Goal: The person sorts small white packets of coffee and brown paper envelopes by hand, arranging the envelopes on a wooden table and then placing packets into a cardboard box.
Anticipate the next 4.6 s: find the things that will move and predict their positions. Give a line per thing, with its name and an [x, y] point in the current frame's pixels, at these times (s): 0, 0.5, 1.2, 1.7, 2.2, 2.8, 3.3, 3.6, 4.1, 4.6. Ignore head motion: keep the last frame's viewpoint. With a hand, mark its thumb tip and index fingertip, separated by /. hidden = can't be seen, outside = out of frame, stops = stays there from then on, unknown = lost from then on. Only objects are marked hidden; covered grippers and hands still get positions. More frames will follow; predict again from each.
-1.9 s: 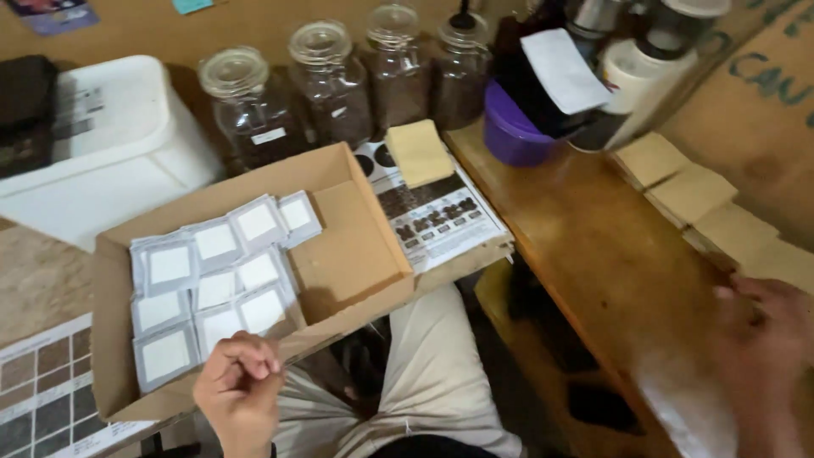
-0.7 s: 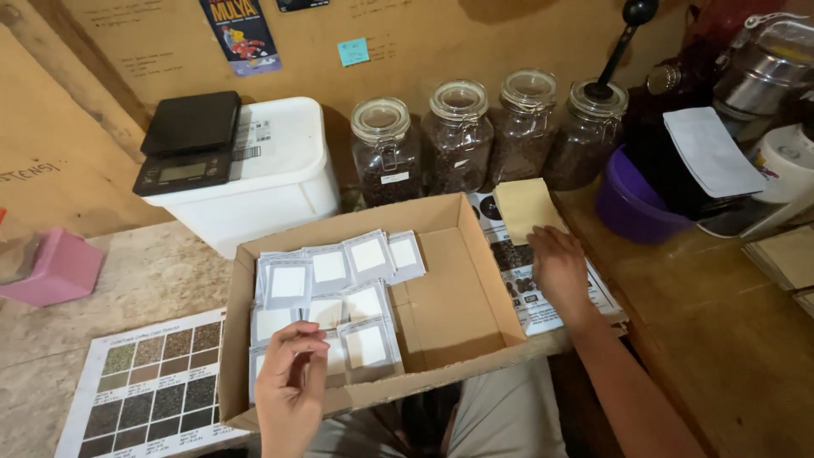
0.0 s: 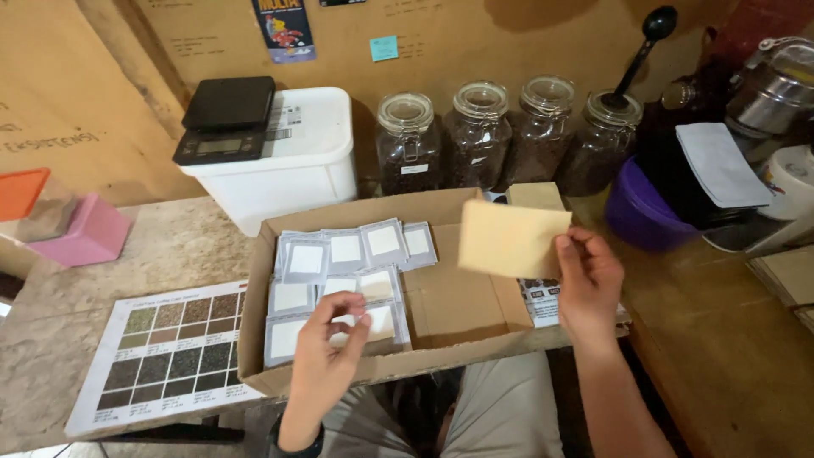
brown paper envelope: [513, 240] [408, 310] [348, 296] [357, 297] [360, 308] [341, 312] [344, 299] [356, 290] [340, 318] [338, 337]
left hand: [367, 317]/[366, 301] [380, 306]/[369, 328] [411, 311]/[385, 313] [408, 318]/[401, 320] [398, 332]/[388, 342] [387, 325]/[387, 328] [383, 324]/[386, 323] [399, 327]/[388, 320] [361, 304]/[306, 263] [336, 293]/[325, 253]
right hand: [565, 240]/[564, 234] [442, 293]/[442, 292] [419, 309]/[401, 293] [416, 317]/[403, 297] [403, 331]/[396, 308] [408, 324]/[408, 317] [403, 333]/[397, 323] [407, 320]/[405, 306] [415, 328]/[415, 323] [411, 342]/[405, 350]

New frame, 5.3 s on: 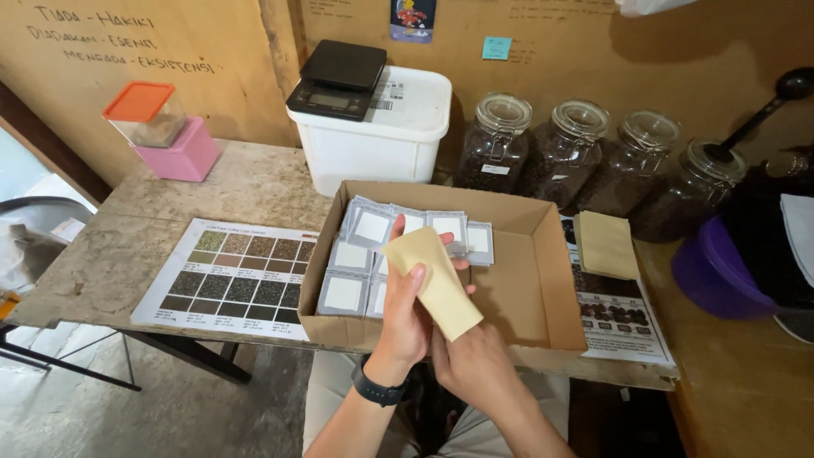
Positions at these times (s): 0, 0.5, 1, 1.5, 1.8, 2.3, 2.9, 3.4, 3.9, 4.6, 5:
brown paper envelope: [431, 282] [370, 261] [358, 253] [359, 248] [361, 247] [358, 244] [352, 242] [356, 242] [360, 244] [373, 246] [374, 245]
small white coffee packet: [478, 240] [478, 240] [474, 238] [461, 234] [464, 189] [423, 213] [412, 241] [401, 243] [404, 247] [413, 253] [409, 251]
left hand: [422, 265]/[405, 216] [348, 236]/[353, 223] [319, 228]/[334, 230] [327, 221]/[338, 224] [322, 219]/[338, 226] [320, 219]/[337, 229] [320, 217]/[334, 225] [322, 219]/[335, 225] [330, 219]/[337, 224] [354, 216]/[353, 224] [351, 213]/[364, 223]
right hand: [436, 334]/[430, 303] [431, 327]/[415, 314] [473, 245]/[468, 234] [456, 236]/[451, 233] [491, 194]/[490, 183] [432, 223]/[436, 178] [417, 239]/[417, 237] [422, 245]/[409, 245] [420, 249]/[409, 250] stops

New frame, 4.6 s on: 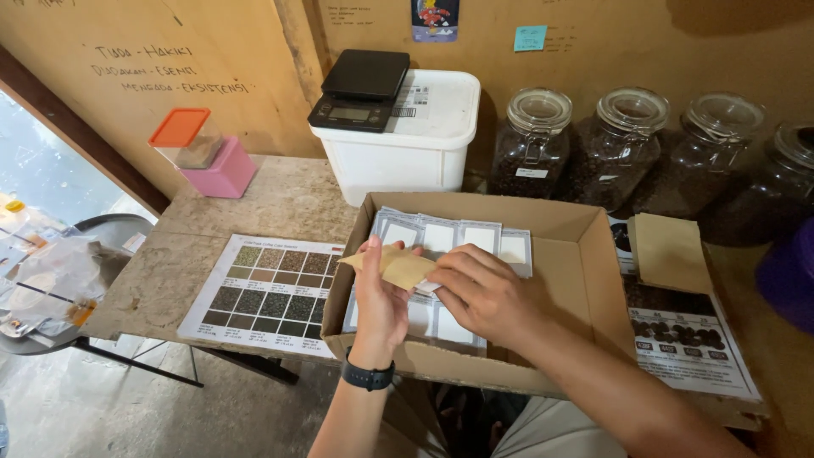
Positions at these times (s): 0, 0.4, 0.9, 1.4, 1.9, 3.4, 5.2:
brown paper envelope: [392, 267] [393, 266] [399, 269] [432, 238] [435, 257] outside hidden
left hand: [369, 238]/[372, 243] [365, 235]/[383, 242] [377, 239]/[393, 242] [396, 243]/[425, 236] [440, 296]/[426, 267] unknown
right hand: [435, 274]/[431, 282] [432, 277]/[427, 280] [422, 297]/[433, 281] [465, 244]/[464, 225] [466, 250]/[467, 211] outside outside

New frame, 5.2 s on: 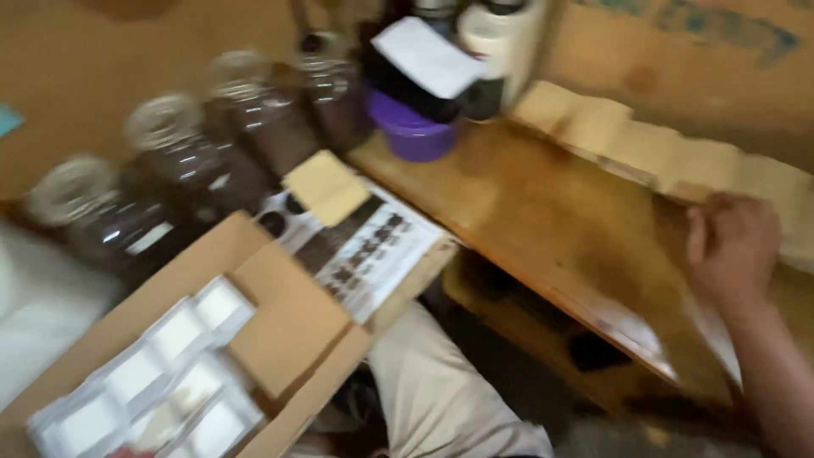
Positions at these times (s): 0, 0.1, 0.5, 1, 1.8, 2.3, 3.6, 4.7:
brown paper envelope: [327, 187] [327, 187] [327, 187] [321, 185] [299, 180] [207, 347] [207, 382] [179, 391]
right hand: [697, 215]/[706, 219] [599, 217]/[620, 236] [354, 226]/[340, 219] [346, 195]/[328, 197] [315, 181]/[316, 175] [224, 335]/[214, 330] [216, 407]/[187, 407] [203, 422]/[194, 424]

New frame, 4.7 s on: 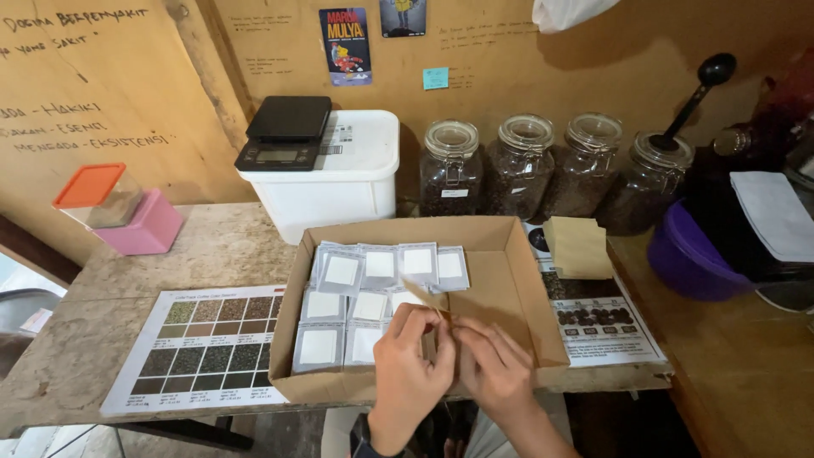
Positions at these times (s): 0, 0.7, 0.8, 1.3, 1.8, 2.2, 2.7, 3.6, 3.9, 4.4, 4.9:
brown paper envelope: [429, 300] [406, 328] [401, 324] [400, 337] [401, 338] [402, 342] [397, 347] [334, 315] [334, 314] [332, 310] [321, 309]
small white coffee packet: [450, 266] [450, 266] [450, 266] [450, 266] [450, 266] [450, 266] [450, 266] [450, 266] [441, 277] [421, 236] [364, 308]
left hand: [443, 326]/[440, 329] [400, 308]/[379, 269] [400, 313]/[383, 274] [395, 327]/[378, 282] [397, 335]/[381, 283] [395, 337]/[375, 284] [387, 343]/[372, 290] [295, 294]/[311, 288] [294, 292]/[309, 287] [283, 290]/[309, 291] [265, 298]/[296, 299]
right hand: [459, 334]/[456, 330] [459, 361]/[448, 355] [445, 365]/[446, 346] [434, 381]/[425, 363] [436, 387]/[423, 371] [438, 391]/[429, 384] [422, 396]/[420, 379] [418, 264]/[444, 273] [415, 276]/[432, 270] [428, 243]/[428, 222] [375, 310]/[369, 316]

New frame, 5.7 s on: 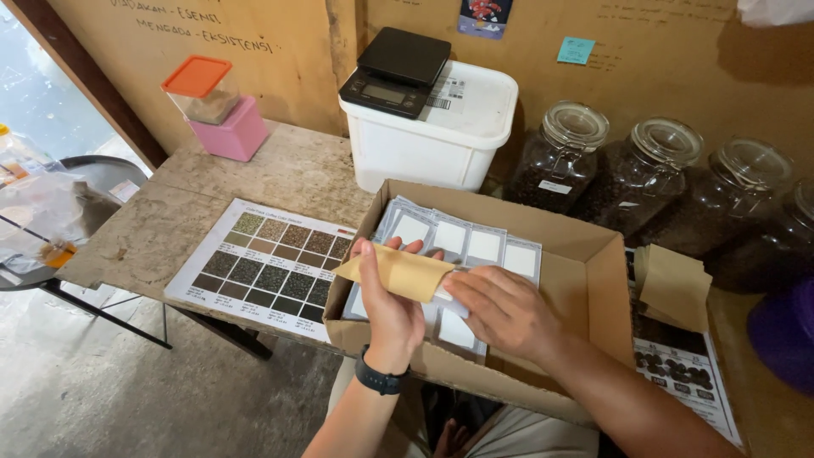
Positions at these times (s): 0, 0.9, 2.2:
brown paper envelope: [397, 272] [403, 273] [491, 244]
small white coffee packet: [448, 288] [432, 294] hidden
left hand: [363, 246]/[365, 242] [363, 240]/[385, 245] [485, 286]/[473, 258]
right hand: [460, 300]/[444, 290] [447, 301]/[439, 284] [509, 236]/[530, 201]

